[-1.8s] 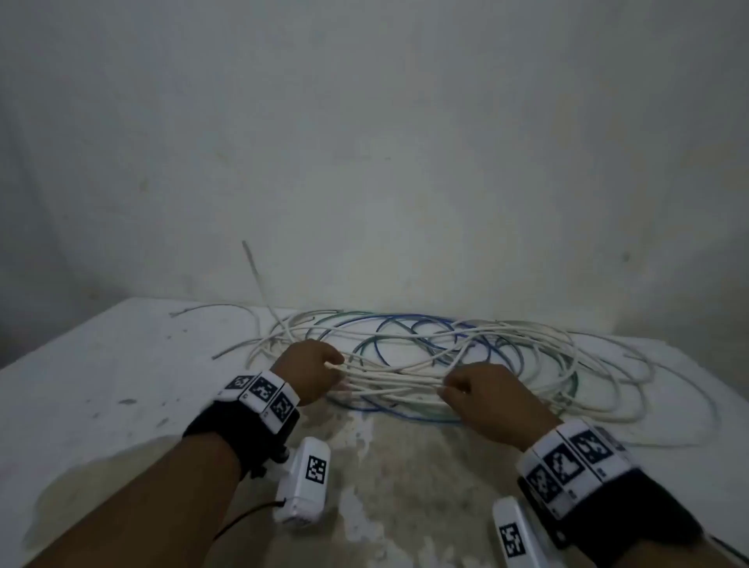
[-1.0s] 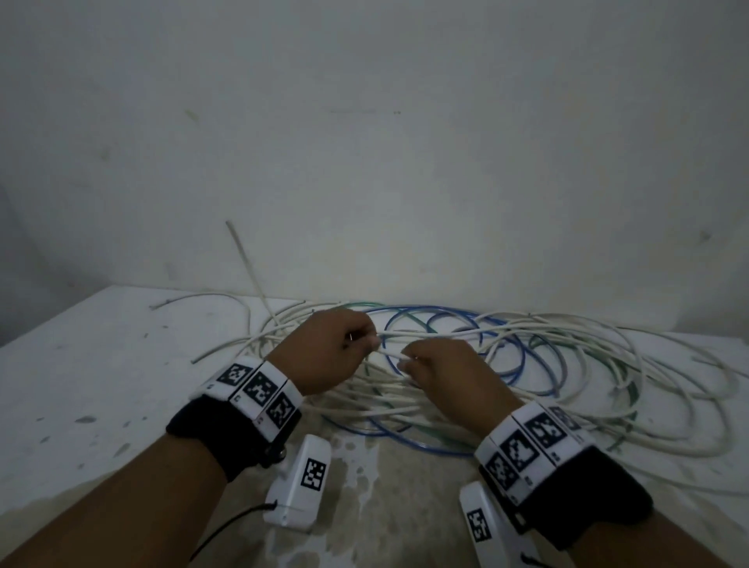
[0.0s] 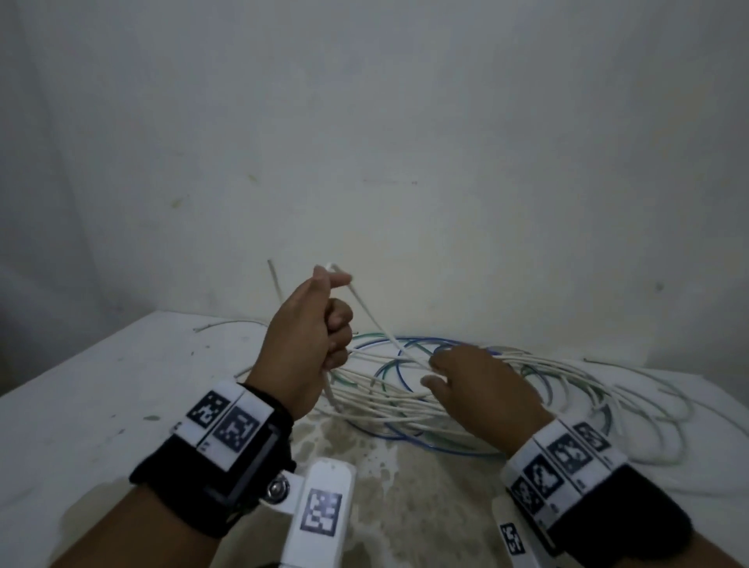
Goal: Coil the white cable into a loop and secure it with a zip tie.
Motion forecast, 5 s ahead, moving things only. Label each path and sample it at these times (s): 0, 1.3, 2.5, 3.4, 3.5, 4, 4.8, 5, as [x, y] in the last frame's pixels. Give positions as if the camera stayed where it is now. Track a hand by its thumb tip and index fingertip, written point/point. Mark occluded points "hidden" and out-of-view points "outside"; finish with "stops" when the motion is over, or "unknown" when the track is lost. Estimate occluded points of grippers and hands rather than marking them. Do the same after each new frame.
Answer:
white cable: [377, 322] [380, 362] [337, 323] [281, 336] [286, 340] [330, 369] [360, 393] [374, 348]
left hand: [321, 268]/[350, 279] [378, 349]/[396, 378] [305, 268]/[314, 301] [255, 293]/[279, 310] [262, 296]/[286, 315] [326, 323]/[340, 355] [351, 318]/[366, 362] [332, 302]/[354, 320]
right hand: [420, 364]/[429, 379] [402, 343]/[406, 348] [428, 353]/[426, 346] [426, 430]/[408, 421] [398, 433]/[397, 429] [357, 349]/[358, 352] [365, 336]/[338, 328] [386, 298]/[363, 308]

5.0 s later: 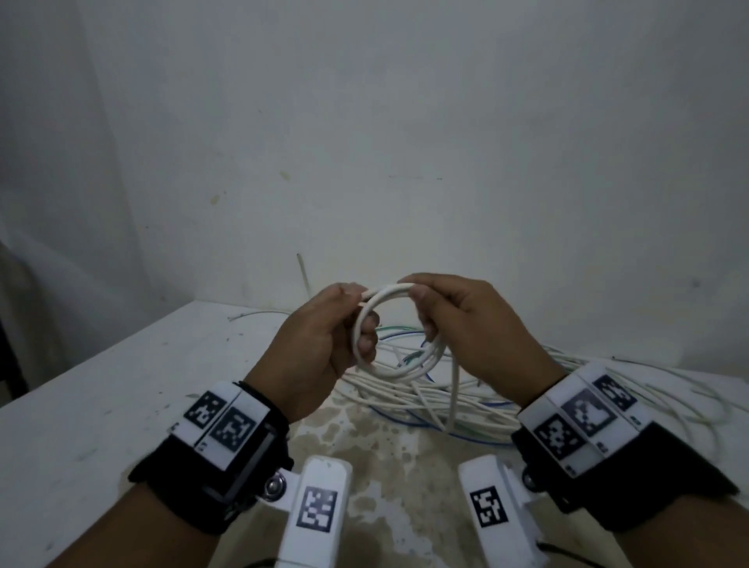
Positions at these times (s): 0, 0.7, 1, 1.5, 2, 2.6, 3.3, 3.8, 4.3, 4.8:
white cable: [398, 331] [412, 360] [451, 298] [502, 297] [487, 357] [475, 387] [473, 409] [473, 401] [484, 397] [494, 409]
left hand: [360, 288]/[380, 305] [396, 300]/[392, 323] [400, 310]/[405, 344] [438, 377]/[450, 367] [412, 320]/[428, 317] [427, 342]/[455, 326] [460, 346]/[476, 367] [450, 350]/[464, 372] [442, 357]/[458, 367] [462, 349]/[474, 388]
right hand: [410, 285]/[389, 294] [396, 301]/[387, 324] [465, 248]/[466, 276] [563, 264]/[542, 307] [535, 322]/[520, 354] [490, 344]/[492, 362] [476, 362]/[467, 371] [512, 345]/[502, 356] [512, 360]/[487, 348] [514, 371]/[497, 357]

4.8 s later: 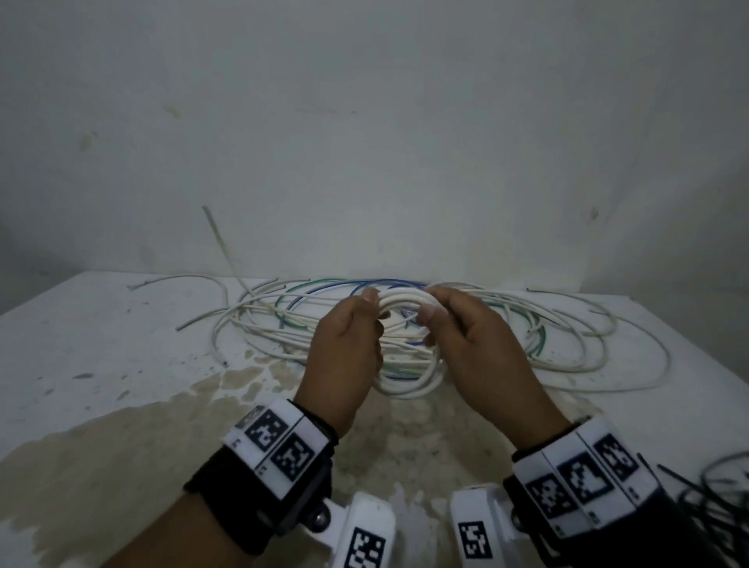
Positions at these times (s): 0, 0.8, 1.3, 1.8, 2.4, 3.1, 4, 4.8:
white cable: [405, 343] [509, 414] [532, 454] [520, 447] [510, 450] [457, 396] [400, 364] [411, 374]
black zip tie: hidden hidden hidden hidden hidden [540, 336] [463, 325] [398, 322]
left hand: [370, 286]/[385, 325] [490, 346]/[511, 370] [515, 385]/[534, 390] [492, 393]/[511, 384] [480, 394]/[500, 389] [421, 358]/[434, 346] [366, 337]/[379, 329] [397, 330]/[396, 323]
right hand: [422, 303]/[407, 292] [529, 366]/[509, 344] [553, 391]/[529, 379] [688, 468]/[703, 494] [712, 515]/[738, 529] [561, 341]/[550, 352] [476, 344]/[479, 369] [422, 352]/[413, 360]

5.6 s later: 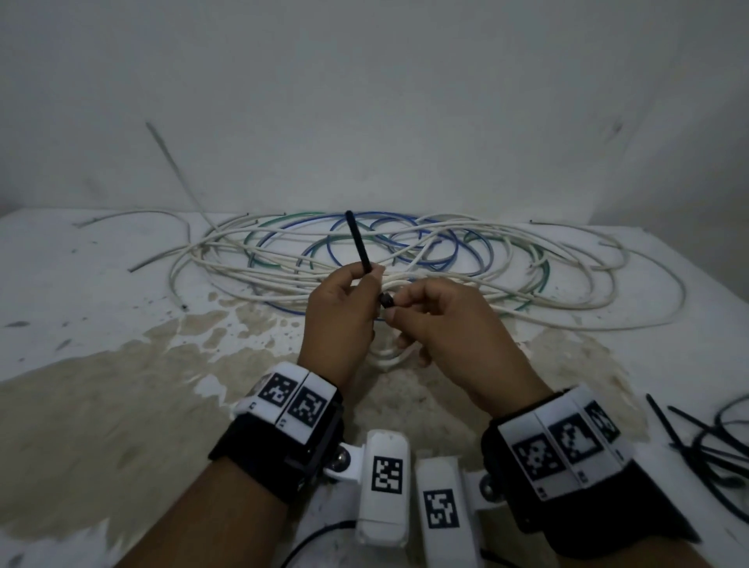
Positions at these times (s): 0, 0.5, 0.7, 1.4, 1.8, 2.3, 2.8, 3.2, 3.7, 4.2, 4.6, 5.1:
white cable: [390, 331] [393, 343] [396, 345] [402, 353] [403, 356] [407, 353] [411, 350] [413, 346] [425, 356] [423, 350] [435, 350] [432, 365]
black zip tie: [366, 265] [374, 271] [374, 277] [415, 283] [418, 289] [419, 291] [427, 280] [434, 281] [442, 282] [454, 269] [450, 274] [442, 277]
left hand: [377, 268]/[387, 273] [379, 274]/[389, 261] [381, 275]/[392, 263] [402, 281]/[419, 292] [402, 291]/[416, 304] [414, 287]/[425, 310] [414, 290]/[428, 317] [414, 271]/[416, 268] [438, 283]/[439, 277] [430, 298]/[436, 292] [423, 297]/[425, 292] [430, 296]/[439, 289]
right hand: [386, 310]/[389, 308] [396, 293]/[402, 275] [418, 276]/[414, 256] [433, 264]/[424, 249] [431, 276]/[420, 261] [426, 268]/[420, 271] [416, 278]/[418, 300] [433, 261]/[427, 283] [432, 265]/[415, 266] [459, 239]/[449, 248] [436, 279]/[433, 279] [435, 280]/[425, 277]

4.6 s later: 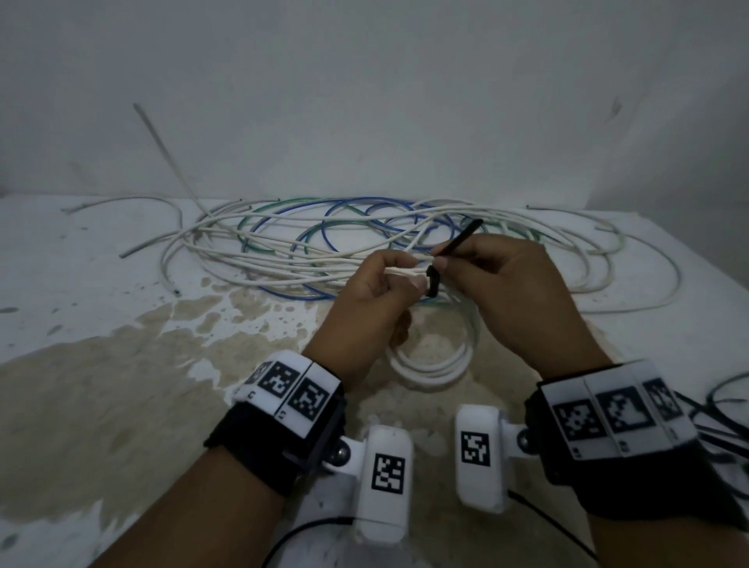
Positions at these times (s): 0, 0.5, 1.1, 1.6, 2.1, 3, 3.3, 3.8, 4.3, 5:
white cable: [431, 331] [427, 346] [420, 340] [426, 347] [432, 302] [312, 282] [84, 256] outside [6, 248] [10, 245]
black zip tie: [445, 253] [438, 257] [418, 280] [445, 254] [451, 236] [314, 208] [53, 190] outside stops
left hand: [418, 278]/[420, 273] [425, 277]/[434, 270] [409, 281]/[404, 299] [424, 283]/[405, 303] [411, 274]/[422, 284] [274, 287]/[280, 296] [52, 270]/[56, 278] outside [14, 271]/outside [147, 214]/[139, 230]
right hand: [431, 259]/[428, 258] [430, 260]/[420, 257] [429, 262]/[421, 240] [434, 254]/[432, 276] [457, 256]/[447, 251] [338, 266]/[331, 271] [225, 248]/[239, 248] [159, 235]/[157, 247] [161, 234]/[156, 244] [312, 235]/[316, 262]

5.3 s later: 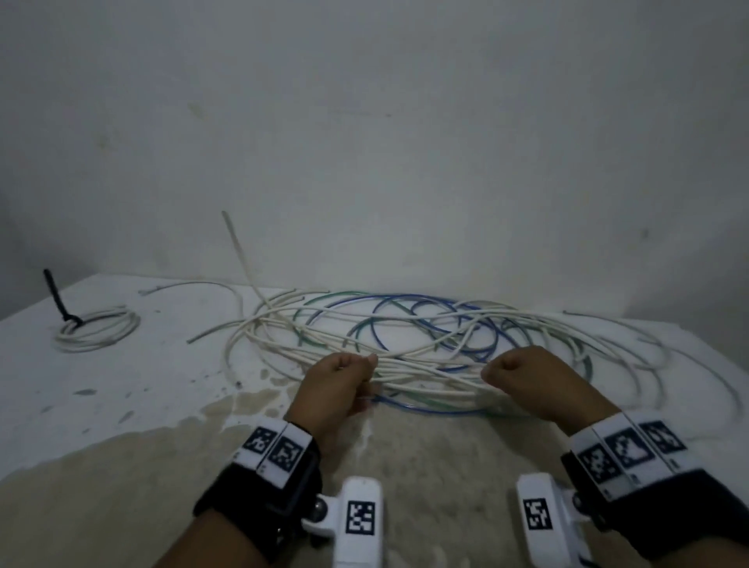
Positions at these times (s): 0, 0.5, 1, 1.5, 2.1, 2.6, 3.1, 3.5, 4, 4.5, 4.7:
white cable: hidden [425, 379] [415, 304] [409, 391] [426, 372] [448, 397] [488, 360] [521, 293] [478, 245] [447, 243] [456, 249]
left hand: [375, 361]/[369, 373] [363, 370]/[365, 365] [362, 369]/[354, 356] [314, 355]/[323, 356] [368, 358]/[368, 369] [392, 383]/[383, 396] [339, 347]/[335, 372] [388, 361]/[368, 370] [389, 224]/[412, 258] [294, 244]/[313, 242] [373, 297]/[394, 296]
right hand: [481, 367]/[507, 398] [470, 396]/[476, 387] [465, 307]/[463, 314] [491, 402]/[501, 407] [480, 375]/[484, 389] [495, 414]/[509, 422] [642, 388]/[658, 396] [667, 219]/[669, 248] [535, 287]/[546, 310] [560, 342]/[553, 342] [548, 314]/[534, 327]

